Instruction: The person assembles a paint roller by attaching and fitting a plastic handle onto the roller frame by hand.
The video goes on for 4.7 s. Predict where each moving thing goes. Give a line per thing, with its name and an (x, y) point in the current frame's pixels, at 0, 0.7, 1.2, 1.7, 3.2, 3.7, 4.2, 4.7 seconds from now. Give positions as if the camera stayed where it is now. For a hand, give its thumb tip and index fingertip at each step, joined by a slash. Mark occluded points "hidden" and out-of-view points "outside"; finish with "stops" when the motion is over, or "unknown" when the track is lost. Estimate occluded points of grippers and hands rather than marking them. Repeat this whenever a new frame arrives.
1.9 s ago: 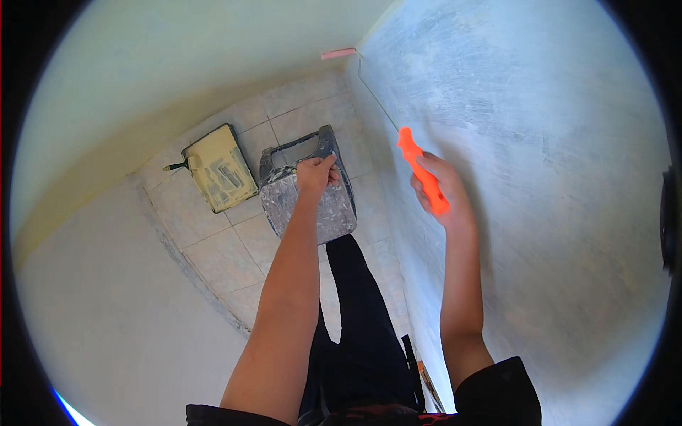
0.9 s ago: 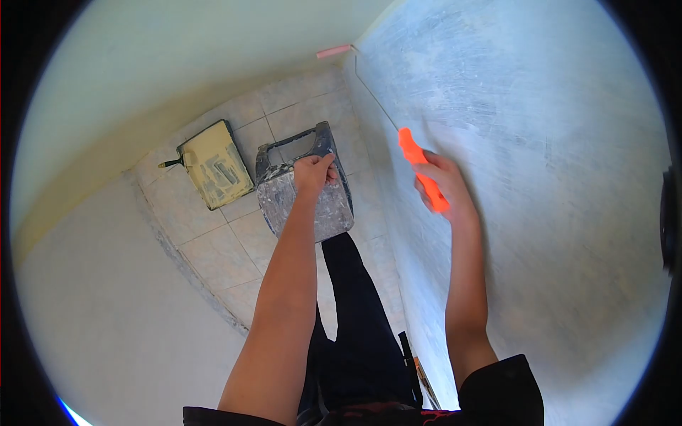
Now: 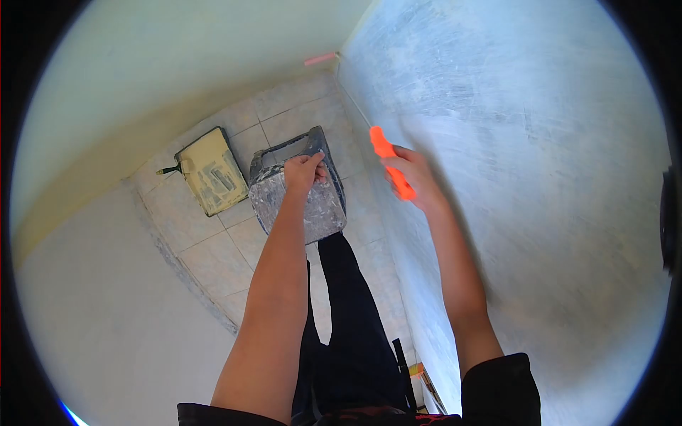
paint roller with orange handle: (380, 142) (358, 131) (375, 140) (416, 194) (398, 169) (425, 198) (571, 401) (484, 387)
left hand: (323, 153)/(322, 164) (321, 155)/(321, 165) (321, 156)/(322, 165) (322, 157)/(321, 166) (319, 152)/(318, 163) (323, 197)/(321, 211) (286, 405)/(292, 394) (301, 398)/(301, 379)
right hand: (386, 163)/(382, 159) (360, 152)/(357, 149) (380, 165)/(375, 159) (416, 230)/(408, 206) (405, 196)/(399, 185) (429, 230)/(418, 217) outside/(546, 398) (475, 410)/(471, 385)

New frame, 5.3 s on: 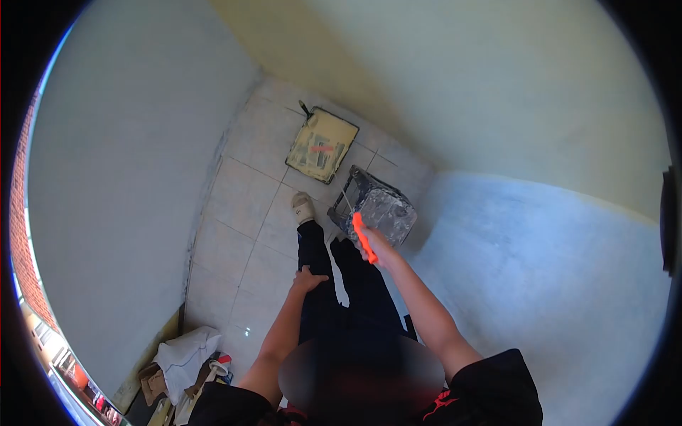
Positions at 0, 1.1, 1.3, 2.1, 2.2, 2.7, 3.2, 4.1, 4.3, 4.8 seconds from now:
paint roller with orange handle: (358, 223) (308, 192) (299, 213) (299, 203) (299, 207) (317, 202) (322, 208) (318, 217) (319, 199) (311, 211)
left hand: (327, 278)/(306, 266) (285, 207)/(285, 207) (284, 206)/(285, 207) (279, 195)/(280, 199) (278, 193)/(279, 196) (276, 204)/(278, 205) (281, 192)/(282, 194) (292, 183)/(292, 185) (294, 185)/(293, 186) (293, 193)/(292, 194)
right hand: (362, 226)/(358, 232) (305, 195)/(301, 205) (297, 213)/(293, 223) (296, 206)/(291, 218) (297, 210)/(292, 221) (315, 207)/(313, 219) (321, 209)/(317, 222) (317, 215)/(313, 229) (317, 202)/(313, 216) (310, 213)/(307, 227)

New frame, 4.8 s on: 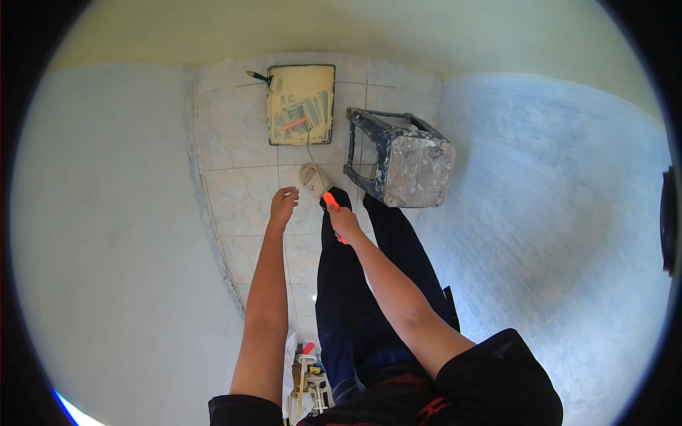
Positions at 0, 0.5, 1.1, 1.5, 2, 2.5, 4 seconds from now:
paint roller with orange handle: (329, 199) (329, 199) (368, 246) (509, 282) (564, 230) (588, 287) (586, 265)
left hand: (297, 189)/(296, 188) (293, 203)/(290, 200) (311, 226)/(309, 219) (413, 269)/(406, 253) (548, 247)/(537, 229) (591, 270)/(575, 255) (585, 250)/(580, 239)
right hand: (330, 203)/(334, 220) (329, 207)/(336, 213) (367, 255)/(366, 269) (501, 295)/(495, 299) (560, 243)/(552, 245) (584, 302)/(575, 299) (590, 291)/(583, 284)

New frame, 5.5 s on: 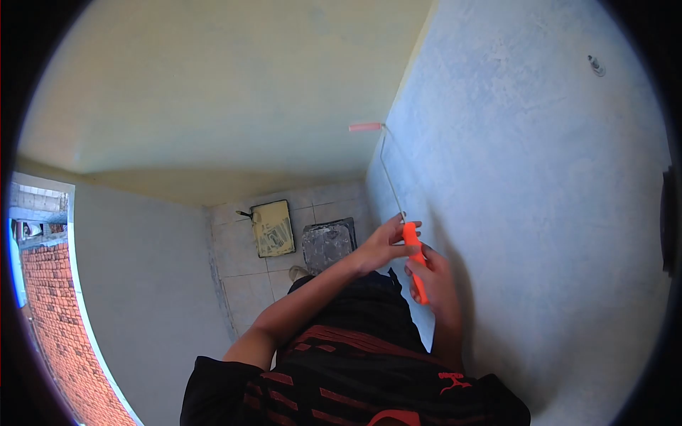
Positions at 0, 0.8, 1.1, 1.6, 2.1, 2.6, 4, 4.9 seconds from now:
paint roller with orange handle: (410, 234) (407, 234) (399, 211) (401, 230) (424, 259) (412, 260) (390, 274) (388, 288)
left hand: (415, 243)/(414, 223) (414, 241)/(415, 226) (409, 218)/(407, 211) (408, 239)/(408, 224) (430, 269)/(429, 230) (418, 269)/(420, 242) (397, 274)/(399, 260) (394, 296)/(391, 249)
right hand: (410, 257)/(406, 249) (406, 257)/(404, 247) (402, 226)/(398, 226) (401, 254)/(398, 244) (429, 285)/(424, 264) (412, 292)/(409, 268) (390, 309)/(389, 280) (394, 315)/(386, 296)

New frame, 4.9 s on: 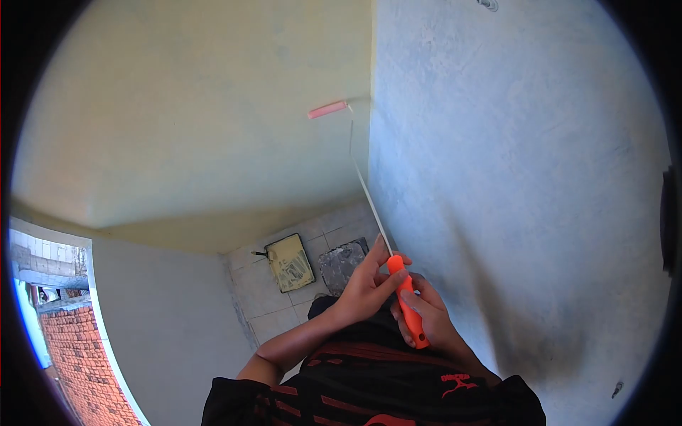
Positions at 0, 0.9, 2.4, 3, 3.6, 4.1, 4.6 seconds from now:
paint roller with orange handle: (396, 267) (398, 220) (385, 212) (383, 223) (369, 235) (359, 230) (343, 229)
left hand: (403, 272)/(391, 232) (404, 221)/(404, 219) (367, 224)/(368, 227) (359, 229)/(361, 230) (342, 236)/(345, 236) (329, 239)/(333, 238) (328, 239)/(332, 238)
right hand: (407, 289)/(397, 277) (406, 231)/(400, 237) (382, 219)/(384, 222) (380, 232)/(383, 233) (367, 241)/(369, 242) (359, 238)/(360, 237) (344, 236)/(347, 237)

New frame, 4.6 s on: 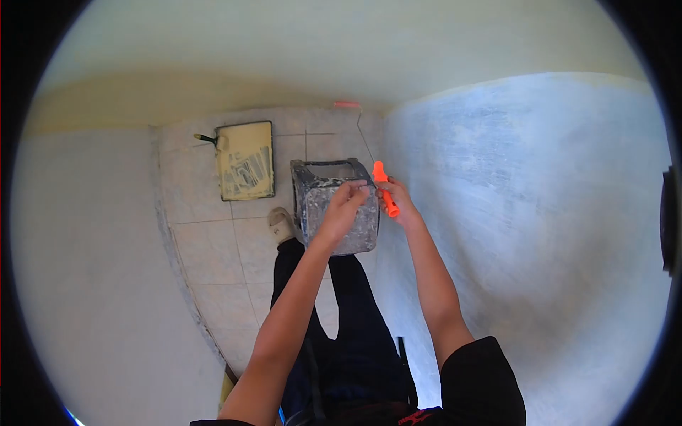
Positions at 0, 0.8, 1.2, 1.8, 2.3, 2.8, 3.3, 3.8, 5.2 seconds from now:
paint roller with orange handle: (379, 171) (421, 272) outside outside outside outside outside (459, 346) outside
left hand: (365, 191)/(364, 185) (450, 325)/(437, 296) outside outside outside outside outside/(519, 406) (469, 393)/(460, 348) outside
right hand: (378, 184)/(378, 185) (429, 268)/(407, 271) outside outside outside outside outside (466, 355)/(443, 351) outside

